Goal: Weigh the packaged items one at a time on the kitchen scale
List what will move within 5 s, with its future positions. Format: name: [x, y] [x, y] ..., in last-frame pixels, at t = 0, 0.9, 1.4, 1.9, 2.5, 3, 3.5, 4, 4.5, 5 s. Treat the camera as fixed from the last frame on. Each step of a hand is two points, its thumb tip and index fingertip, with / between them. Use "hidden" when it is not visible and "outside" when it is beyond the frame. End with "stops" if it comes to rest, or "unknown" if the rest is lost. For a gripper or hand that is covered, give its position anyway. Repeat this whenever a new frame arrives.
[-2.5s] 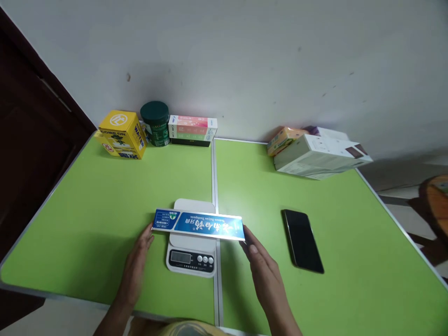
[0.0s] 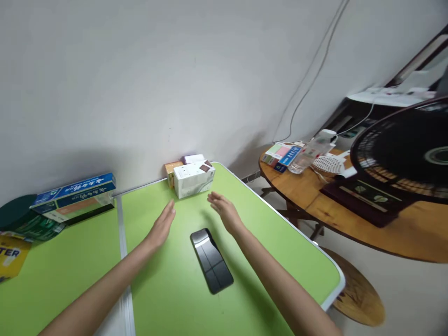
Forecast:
white box with brown squares: [194, 179] [191, 202] [98, 296] outside stops
right hand: [210, 200]/[205, 193] [216, 196]/[209, 187] outside/[129, 281] [137, 321]/[131, 282] [143, 312]/[130, 282] [126, 334]/[127, 301] outside outside outside/[107, 310] outside/[113, 300]

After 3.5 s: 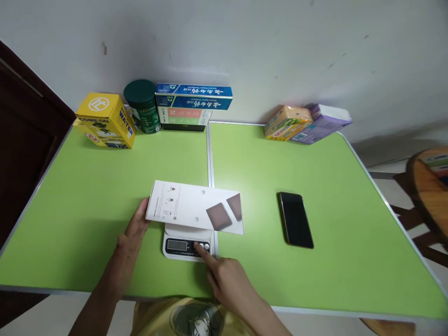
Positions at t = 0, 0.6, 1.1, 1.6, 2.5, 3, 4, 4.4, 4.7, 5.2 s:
white box with brown squares: [195, 207] [195, 207] [195, 207] [195, 207] [176, 128] [180, 121] stops
orange soap pack: [288, 122] [288, 122] [288, 122] [288, 122] [288, 122] [288, 122] [286, 121] [286, 122] [266, 148] [194, 210]
left hand: [118, 229]/[146, 199] [116, 244]/[144, 215] [105, 247]/[138, 213] [127, 234]/[137, 200] [157, 135]/[149, 112] [161, 123]/[153, 105] [296, 103]/[291, 108] [293, 100]/[295, 109] [272, 133]/[268, 137] [188, 228]/[185, 190]
right hand: [214, 269]/[196, 244] [229, 250]/[219, 238] [248, 247]/[252, 214] [241, 242]/[255, 209] [192, 137]/[196, 110] [198, 126]/[205, 106] [308, 120]/[298, 118] [288, 130]/[295, 112] [275, 155]/[281, 136] [197, 227]/[189, 196]

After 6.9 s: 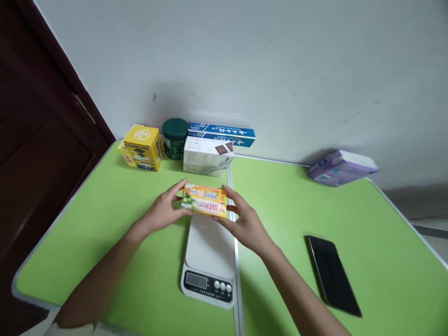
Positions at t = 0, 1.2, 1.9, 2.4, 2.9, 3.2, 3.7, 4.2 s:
orange soap pack: [204, 200] [198, 168] [197, 173] stops
purple tissue pack: [342, 168] [342, 168] [357, 164] [346, 188] [321, 180] [307, 199] [308, 202] [253, 240]
left hand: [190, 212]/[188, 180] [222, 193]/[229, 187] [373, 159]/[362, 150] [322, 185]/[306, 182] unknown
right hand: [215, 215]/[220, 185] [246, 207]/[242, 196] [394, 167]/[389, 160] [380, 201]/[366, 198] [339, 180]/[331, 178] [323, 198]/[316, 192] [332, 208]/[317, 195] [301, 267]/[271, 228]

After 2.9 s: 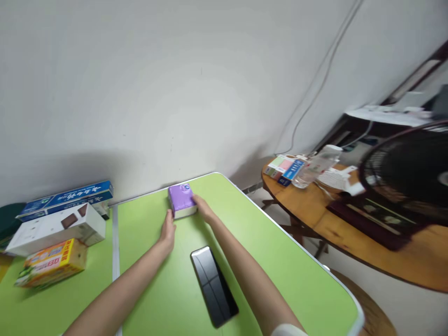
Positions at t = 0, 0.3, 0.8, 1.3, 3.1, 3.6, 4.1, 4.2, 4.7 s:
purple tissue pack: [182, 200] [171, 225] [163, 233] outside outside outside outside stops
right hand: [189, 195]/[189, 194] [181, 218]/[178, 214] [172, 232]/[172, 219] outside/[105, 307] outside outside outside outside outside

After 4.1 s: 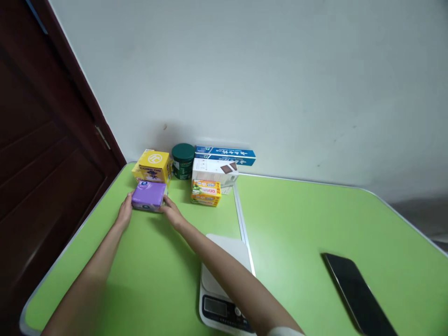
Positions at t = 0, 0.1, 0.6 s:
left hand: [130, 190]/[137, 188] [130, 194]/[131, 190] [207, 284]/[211, 262]
right hand: [156, 207]/[158, 192] [167, 211]/[165, 197] [258, 335]/[239, 311]

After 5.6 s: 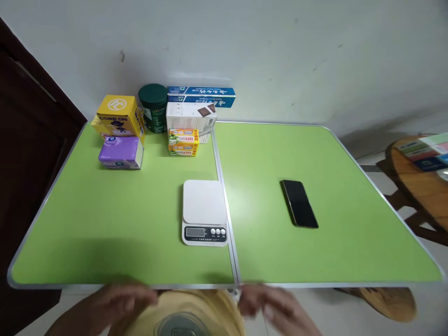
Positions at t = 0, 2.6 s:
left hand: [135, 288]/[151, 283] [166, 211]/[169, 185]
right hand: [254, 290]/[239, 278] [273, 216]/[250, 190]

